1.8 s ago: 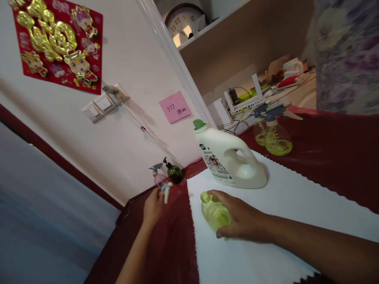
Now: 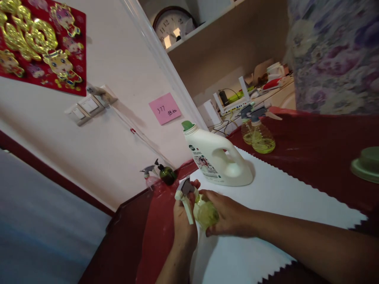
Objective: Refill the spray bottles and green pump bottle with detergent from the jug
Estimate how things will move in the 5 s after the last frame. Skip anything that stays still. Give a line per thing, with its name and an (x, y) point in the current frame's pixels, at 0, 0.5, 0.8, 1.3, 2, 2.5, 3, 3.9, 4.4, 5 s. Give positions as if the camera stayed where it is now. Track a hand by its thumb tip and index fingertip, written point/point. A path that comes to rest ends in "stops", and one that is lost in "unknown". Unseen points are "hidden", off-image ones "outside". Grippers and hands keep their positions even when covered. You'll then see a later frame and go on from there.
yellow spray bottle: (205, 212) (206, 213) (206, 214) (205, 221) (206, 224) (205, 227) (205, 226) (205, 226) (205, 226) (205, 223)
left hand: (191, 191)/(192, 183) (192, 194)/(194, 188) (195, 194)/(196, 189) (194, 197)/(196, 190) (200, 199)/(193, 186) (200, 199)/(196, 186) (198, 199)/(196, 188) (196, 198)/(195, 185) (200, 201)/(194, 187) (187, 200)/(196, 190)
right hand: (208, 240)/(196, 198) (209, 238)/(196, 196) (209, 234)/(195, 193) (187, 199)/(172, 188) (189, 196)/(180, 195) (190, 195)/(182, 193) (189, 195)/(182, 192) (189, 195)/(181, 193) (190, 196)/(182, 194) (187, 199)/(181, 188)

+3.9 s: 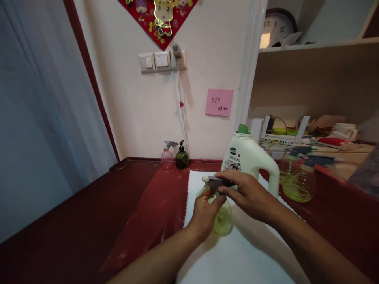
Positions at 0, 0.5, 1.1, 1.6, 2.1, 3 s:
yellow spray bottle: (222, 219) (221, 219) (221, 217) (218, 213) (271, 199) (318, 200)
grey and green spray head with tube: (217, 182) (216, 183) (215, 182) (216, 183) (291, 163) (332, 173)
left hand: (227, 191)/(225, 180) (229, 197)/(223, 181) (214, 188)/(221, 185) (209, 187)/(212, 189) (208, 185)/(213, 189) (218, 189)/(220, 196)
right hand: (220, 186)/(210, 179) (220, 186)/(211, 180) (218, 187)/(212, 175) (212, 230)/(213, 192) (264, 211)/(269, 182) (306, 194)/(312, 189)

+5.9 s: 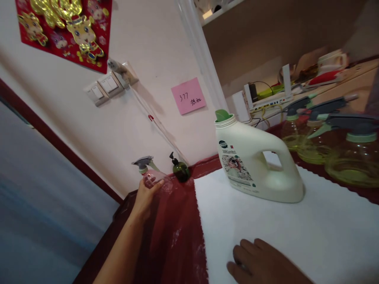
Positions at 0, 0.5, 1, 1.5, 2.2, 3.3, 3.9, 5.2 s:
pink spray bottle: (153, 178) (225, 211) (230, 229) (228, 226) (227, 224) (232, 206) (212, 193) (213, 192)
grey and green spray head with tube: (143, 163) (193, 176) (210, 197) (144, 183) (165, 219) (166, 228) stops
white detergent jug with green spout: (256, 161) (256, 161) (256, 161) (256, 161) (256, 161) (256, 161) (256, 161) (280, 199)
left hand: (163, 179)/(154, 174) (228, 213)/(211, 185) (219, 205)/(205, 181) (159, 180)/(157, 169) (160, 221)/(159, 219) (244, 221)/(220, 182) (218, 203)/(203, 184) (221, 208)/(203, 184)

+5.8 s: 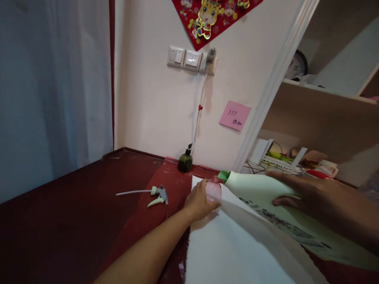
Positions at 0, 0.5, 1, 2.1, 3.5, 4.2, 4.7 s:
white detergent jug with green spout: (282, 210) (282, 207) (282, 202) hidden (282, 195) stops

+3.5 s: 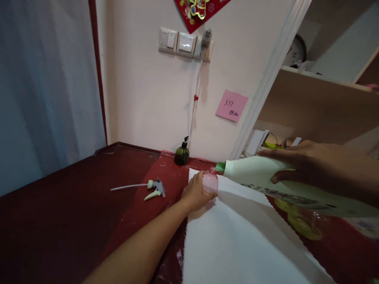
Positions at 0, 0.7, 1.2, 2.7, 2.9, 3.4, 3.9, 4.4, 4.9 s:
pink spray bottle: (210, 183) (210, 183) (210, 183) (210, 182) (210, 183) (209, 182) (209, 182) (208, 182) (213, 161)
white detergent jug with green spout: (277, 182) (277, 182) (278, 181) (278, 181) (278, 183) (279, 186) (261, 177) (248, 172) (248, 172)
left hand: (215, 194)/(205, 172) (215, 194)/(206, 172) (216, 195)/(205, 172) (216, 194)/(205, 172) (215, 194)/(205, 172) (214, 193)/(205, 172) (212, 191)/(205, 172) (214, 187)/(204, 169) (224, 167)/(209, 153)
right hand: (276, 171)/(258, 156) (276, 172)/(258, 155) (276, 171)/(257, 154) (272, 174)/(258, 154) (272, 175)/(259, 156) (275, 165)/(275, 152) unknown

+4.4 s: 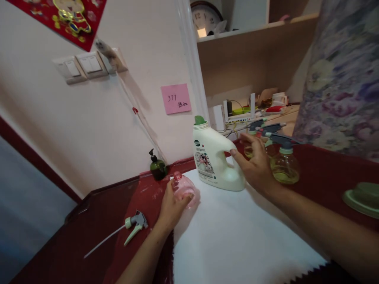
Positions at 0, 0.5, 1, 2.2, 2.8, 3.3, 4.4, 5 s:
pink spray bottle: (185, 190) (167, 176) (213, 203) (210, 211) (210, 211) (209, 208) (212, 205) (225, 210)
grey and green spray head with tube: (138, 221) (138, 221) (138, 221) (138, 221) (138, 148) (176, 148) (202, 178) (202, 179)
left hand: (190, 193)/(177, 179) (177, 176)/(164, 167) (229, 215)/(208, 187) (131, 223)/(136, 217) (162, 151)/(148, 146) (196, 152)/(179, 146) (210, 184)/(204, 176) (214, 184)/(207, 180)
right hand: (231, 152)/(238, 136) (223, 188)/(220, 177) (212, 226)/(208, 183) (214, 236)/(205, 189) (213, 239)/(205, 189) (212, 241)/(205, 186) (213, 233)/(207, 183) (218, 184)/(208, 162)

